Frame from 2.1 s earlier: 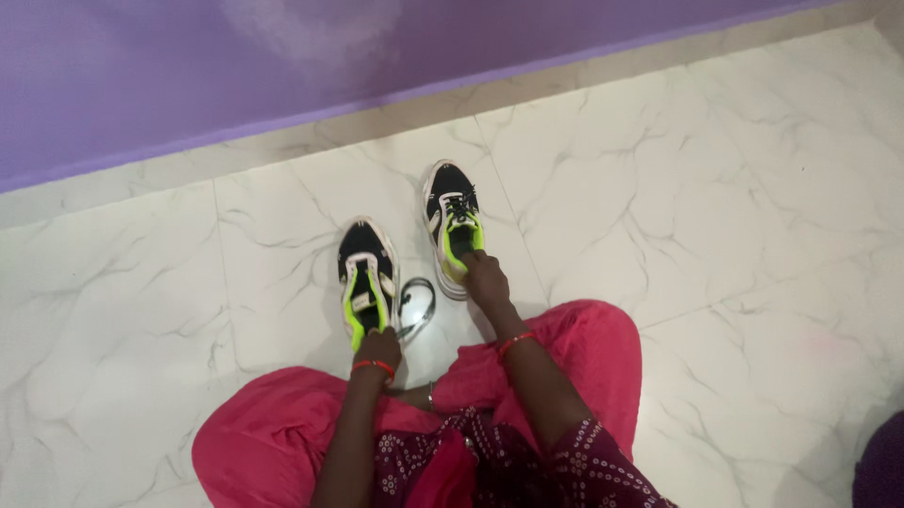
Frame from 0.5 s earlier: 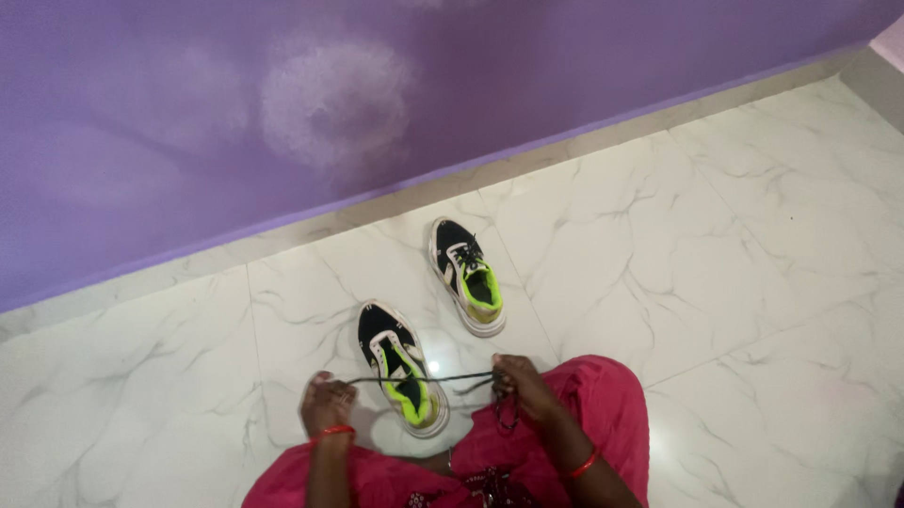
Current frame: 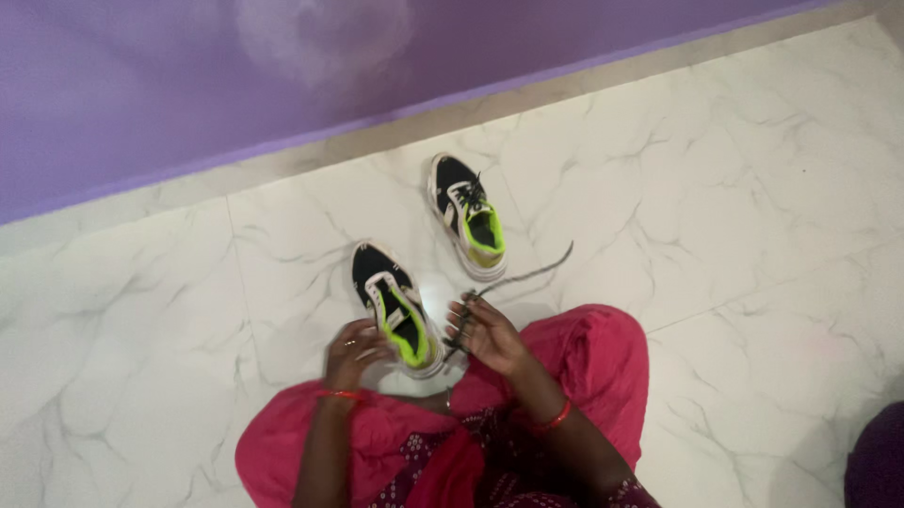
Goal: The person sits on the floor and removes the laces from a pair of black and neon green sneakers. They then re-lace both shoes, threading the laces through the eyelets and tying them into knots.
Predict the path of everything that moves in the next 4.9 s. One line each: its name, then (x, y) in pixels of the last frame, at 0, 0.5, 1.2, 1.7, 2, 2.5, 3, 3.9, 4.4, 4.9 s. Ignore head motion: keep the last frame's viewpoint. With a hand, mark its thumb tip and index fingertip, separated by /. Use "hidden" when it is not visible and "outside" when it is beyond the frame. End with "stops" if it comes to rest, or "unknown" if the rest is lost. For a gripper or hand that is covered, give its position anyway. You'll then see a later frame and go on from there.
black and neon green sneaker: (395, 308) (395, 308) (395, 308) (395, 308) (395, 308) (395, 308) (395, 308) (395, 308) (395, 308) (373, 293)
black shoelace: (477, 296) (443, 296) (423, 317) (413, 324) (418, 328) (426, 310) (424, 337) (432, 354) (467, 333) (463, 329)
left hand: (367, 335)/(372, 325) (391, 325)/(398, 316) (412, 336)/(406, 328) (402, 334)/(395, 324) (415, 344)/(404, 324) (350, 335)/(339, 317) (256, 336)/(254, 331) (430, 362)/(433, 367) (436, 361)/(437, 346) (418, 341)/(405, 316)
right hand: (474, 305)/(465, 298) (476, 290)/(457, 294) (425, 338)/(418, 343) (452, 310)/(449, 309) (427, 335)/(417, 336) (485, 278)/(468, 283) (528, 259)/(512, 273) (428, 339)/(426, 336) (520, 270)/(517, 261) (478, 295)/(476, 282)

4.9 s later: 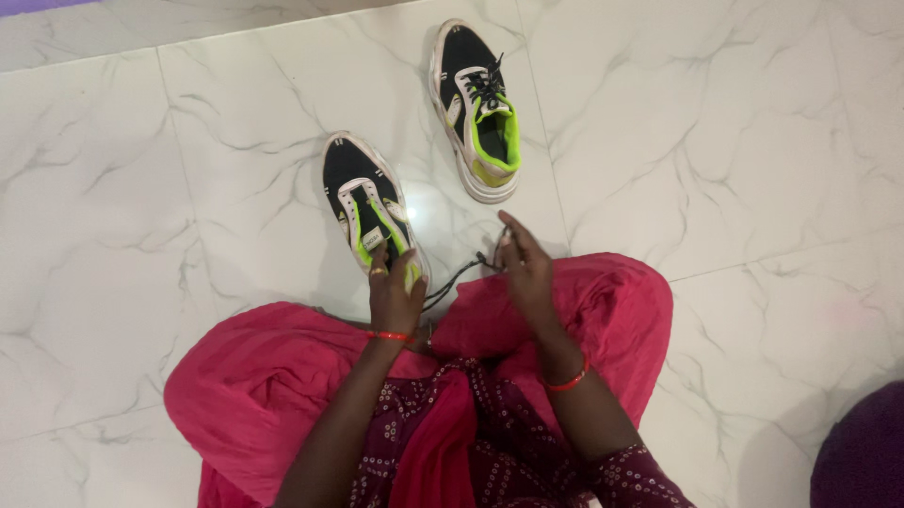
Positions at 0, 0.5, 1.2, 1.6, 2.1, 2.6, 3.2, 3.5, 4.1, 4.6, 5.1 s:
black and neon green sneaker: (371, 216) (376, 207) (368, 256) (387, 268) (395, 270) (397, 269) (397, 272) (398, 273) (398, 259) (405, 252) (405, 252)
black shoelace: (470, 264) (453, 277) (440, 284) (443, 297) (442, 295) (440, 299) (437, 301) (442, 299) (420, 266) (411, 255) (411, 247)
left hand: (423, 279)/(410, 249) (374, 274)/(374, 233) (397, 278)/(386, 259) (411, 270)/(411, 270) (419, 265)/(420, 266) (414, 265)/(419, 265) (417, 273)/(424, 271) (417, 270)/(420, 275) (314, 237)/(316, 234) (239, 256)/(244, 258) (253, 253)/(255, 264)
right hand: (504, 240)/(501, 222) (472, 262)/(462, 248) (444, 286)/(440, 280) (430, 281)/(430, 275) (434, 269)/(437, 267) (434, 277)/(439, 277) (433, 279)/(436, 277) (434, 283)/(438, 274) (439, 284)/(439, 274) (494, 247)/(499, 261) (528, 222)/(520, 208)

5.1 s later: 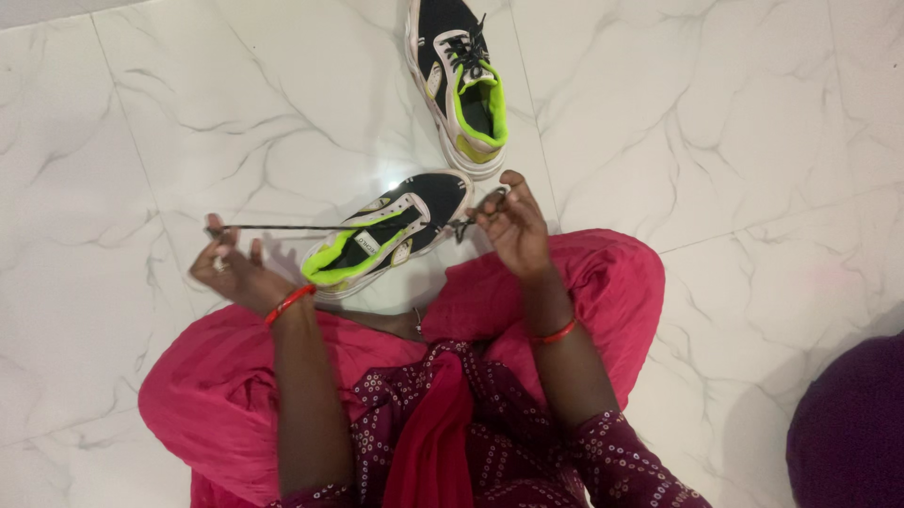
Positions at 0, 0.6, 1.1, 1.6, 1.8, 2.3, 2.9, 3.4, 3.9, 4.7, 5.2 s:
black and neon green sneaker: (386, 234) (386, 234) (386, 234) (381, 244) (377, 250) (381, 253) (385, 255) (393, 251) (384, 254) stops
black shoelace: (388, 226) (385, 226) (422, 226) (368, 225) (357, 233) (348, 239) (349, 239) (364, 230) (342, 235) stops
left hand: (214, 238)/(218, 250) (164, 256)/(173, 257) (330, 239)/(326, 215) (397, 245)/(399, 228) (406, 245)/(401, 254) (404, 237)/(400, 241) (413, 239)/(404, 240) (351, 239)/(347, 237) (242, 242)/(239, 242) (216, 245)/(217, 242) (210, 243)/(207, 240)
right hand: (512, 195)/(503, 180) (569, 174)/(561, 159) (471, 200)/(463, 183) (468, 201)/(459, 192) (436, 219)/(433, 213) (421, 227)/(422, 223) (421, 229)/(419, 227) (439, 231)/(429, 211) (438, 249)/(446, 242) (439, 227)/(428, 212) (412, 258)/(420, 217)

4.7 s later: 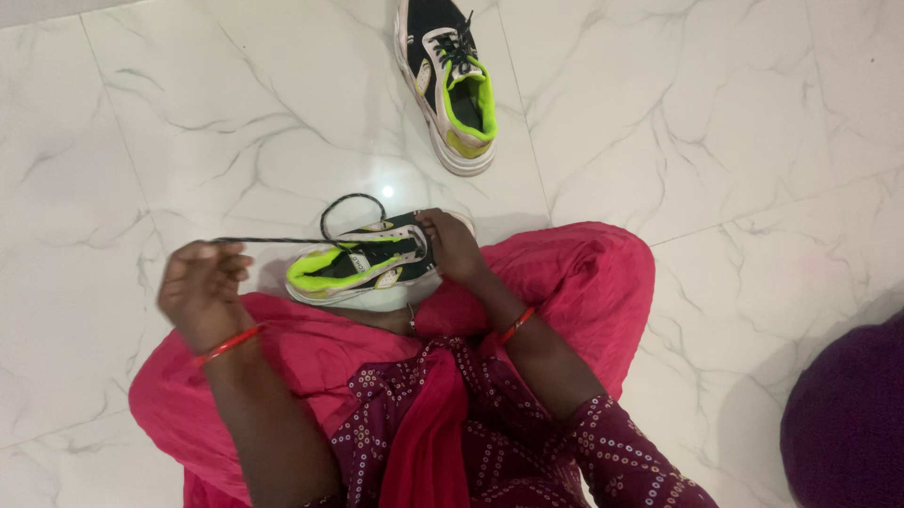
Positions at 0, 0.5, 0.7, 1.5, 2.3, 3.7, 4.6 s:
black shoelace: (335, 241) (329, 238) (330, 239) (325, 222) (408, 229) (374, 225) (366, 243)
left hand: (210, 252)/(211, 248) (204, 250)/(201, 247) (262, 224)/(247, 209) (360, 240)/(350, 253) (456, 288)/(450, 282) (331, 248)/(332, 219) (326, 256)/(310, 248)
right hand: (432, 231)/(421, 217) (405, 262)/(413, 221) (399, 266)/(400, 250) (401, 282)/(385, 274) (450, 209)/(440, 229) (398, 246)/(394, 245) (404, 247)/(401, 254)

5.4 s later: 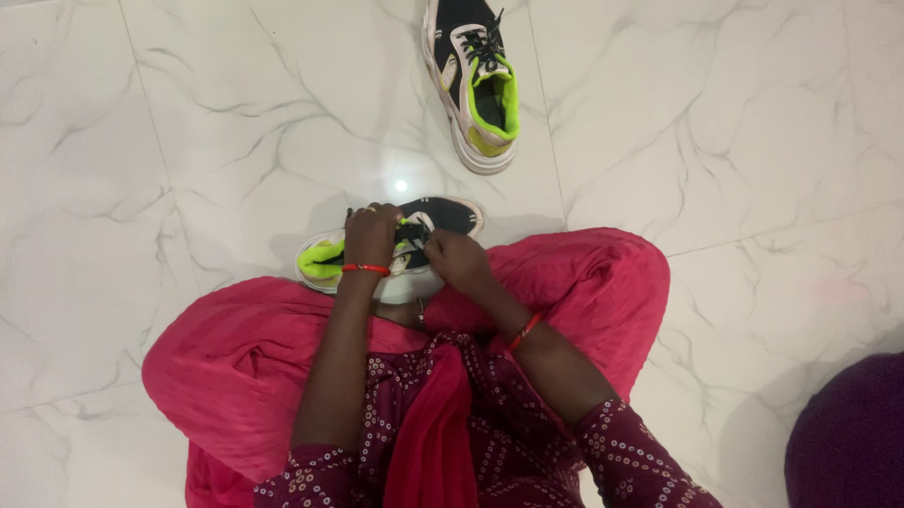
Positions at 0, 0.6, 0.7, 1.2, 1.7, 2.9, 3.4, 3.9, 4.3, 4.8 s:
black shoelace: (410, 233) (412, 236) (412, 236) (414, 237) (411, 238) (407, 251) (423, 242) (422, 227) (430, 212) (375, 195)
left hand: (396, 217)/(397, 217) (400, 216)/(398, 219) (400, 216)/(398, 219) (401, 215)/(400, 219) (401, 216)/(399, 221) (409, 217)/(405, 223) (413, 219)/(413, 221) (412, 230)/(417, 211) (418, 219)/(416, 215) (351, 200)/(348, 196)
right hand: (426, 243)/(433, 250) (420, 245)/(430, 244) (420, 245)/(429, 244) (427, 249)/(431, 244) (420, 245)/(429, 243) (415, 244)/(422, 243) (433, 223)/(442, 227) (441, 215)/(436, 210) (437, 218)/(437, 203) (431, 233)/(427, 225)

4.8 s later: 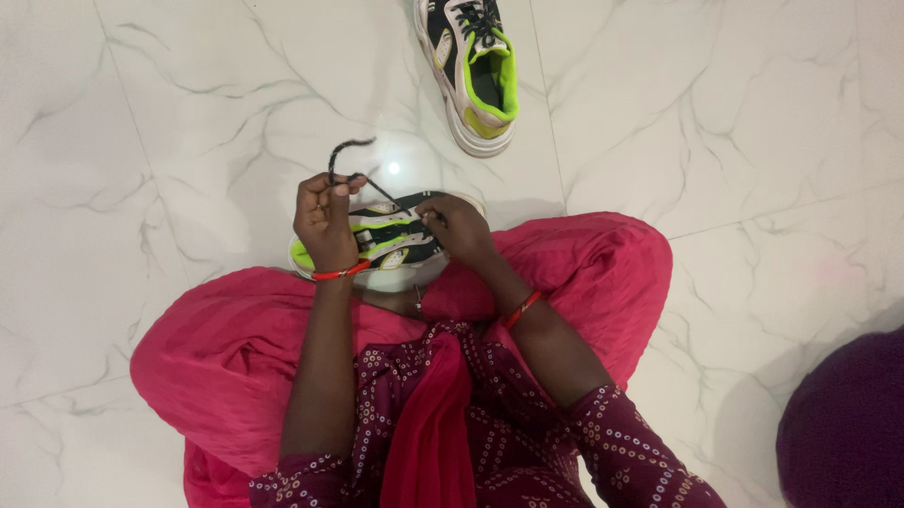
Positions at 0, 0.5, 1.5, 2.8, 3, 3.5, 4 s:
black shoelace: (367, 181) (346, 163) (396, 203) (404, 211) stops
left hand: (342, 186)/(338, 181) (331, 182)/(303, 167) (437, 232)/(433, 223) (399, 274)/(405, 270) (399, 281)/(400, 276) (396, 279)/(396, 278) (395, 260)/(411, 244)
right hand: (426, 219)/(422, 211) (428, 220)/(423, 210) (492, 179)/(472, 194) (427, 246)/(418, 243) (427, 251)/(418, 248) (423, 252)/(415, 248) (427, 248)/(415, 240)

